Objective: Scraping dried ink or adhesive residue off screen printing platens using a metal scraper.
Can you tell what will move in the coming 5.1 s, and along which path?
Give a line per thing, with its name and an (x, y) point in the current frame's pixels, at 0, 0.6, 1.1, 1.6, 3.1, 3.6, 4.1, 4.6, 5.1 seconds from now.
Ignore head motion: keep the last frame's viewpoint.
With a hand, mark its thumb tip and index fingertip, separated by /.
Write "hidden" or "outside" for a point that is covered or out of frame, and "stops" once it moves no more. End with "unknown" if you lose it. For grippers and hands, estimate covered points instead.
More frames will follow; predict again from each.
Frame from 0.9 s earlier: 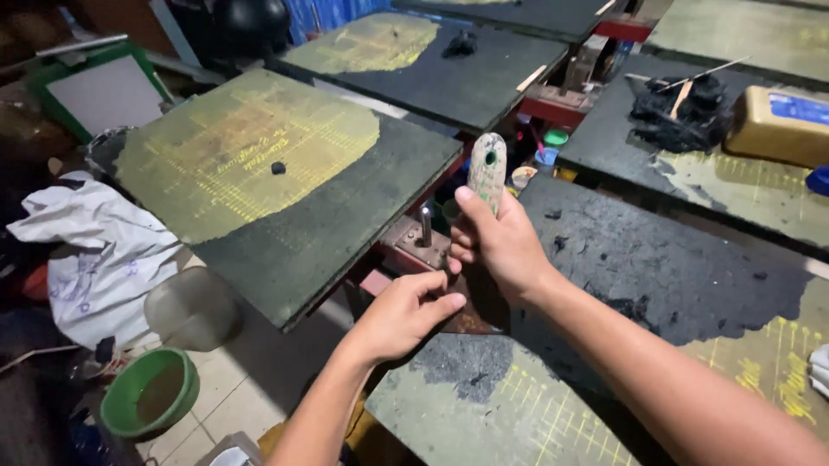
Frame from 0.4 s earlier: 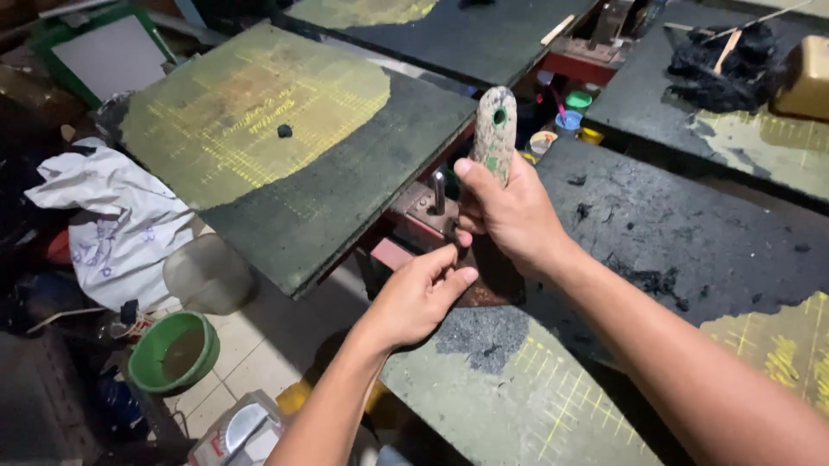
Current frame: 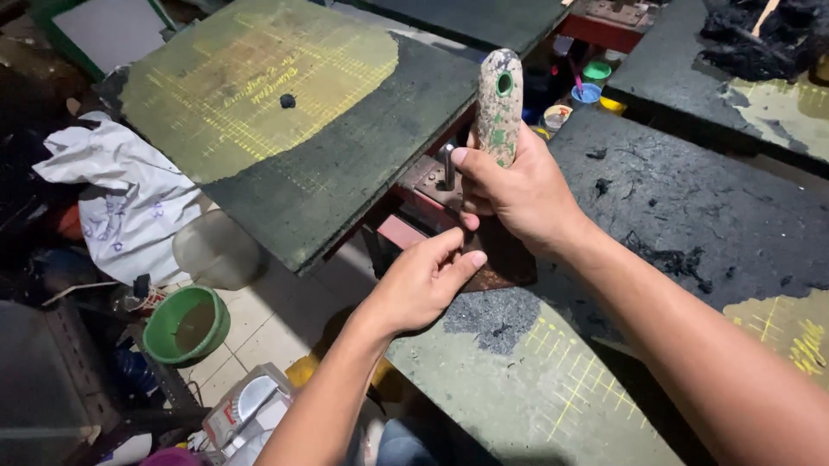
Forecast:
metal scraper with paint-speckled handle: (497, 175) (502, 175) (507, 175) (491, 182) (511, 169) (507, 174) (512, 174) (516, 172) (524, 172)
left hand: (477, 257)/(455, 273) (482, 257)/(470, 264) (482, 259)/(455, 274) (478, 267)/(447, 285) (485, 257)/(468, 267) (486, 258)/(478, 265) (486, 259)/(480, 266) (491, 262)/(484, 269) (493, 261)/(490, 265)
right hand: (451, 151)/(468, 152) (462, 142)/(474, 144) (470, 140)/(476, 143) (457, 158)/(467, 163) (472, 100)/(485, 133) (464, 119)/(490, 145) (473, 120)/(500, 151) (486, 100)/(506, 135) (503, 87)/(501, 134)

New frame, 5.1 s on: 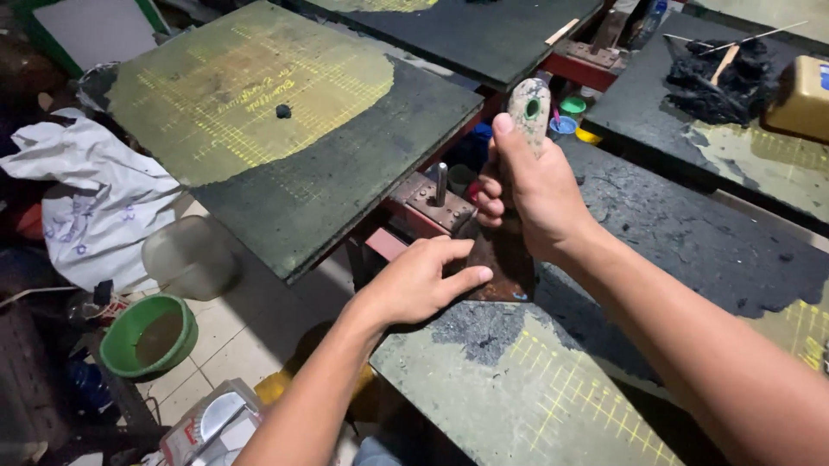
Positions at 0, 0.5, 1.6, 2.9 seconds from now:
metal scraper with paint-speckled handle: (514, 192) (515, 192) (531, 164) (521, 194)
left hand: (482, 274)/(478, 279) (486, 276)/(476, 281) (495, 260)/(469, 276) (494, 271)/(464, 283)
right hand: (499, 113)/(495, 155) (485, 128)/(499, 174) (503, 89)/(525, 150) (483, 128)/(511, 152)

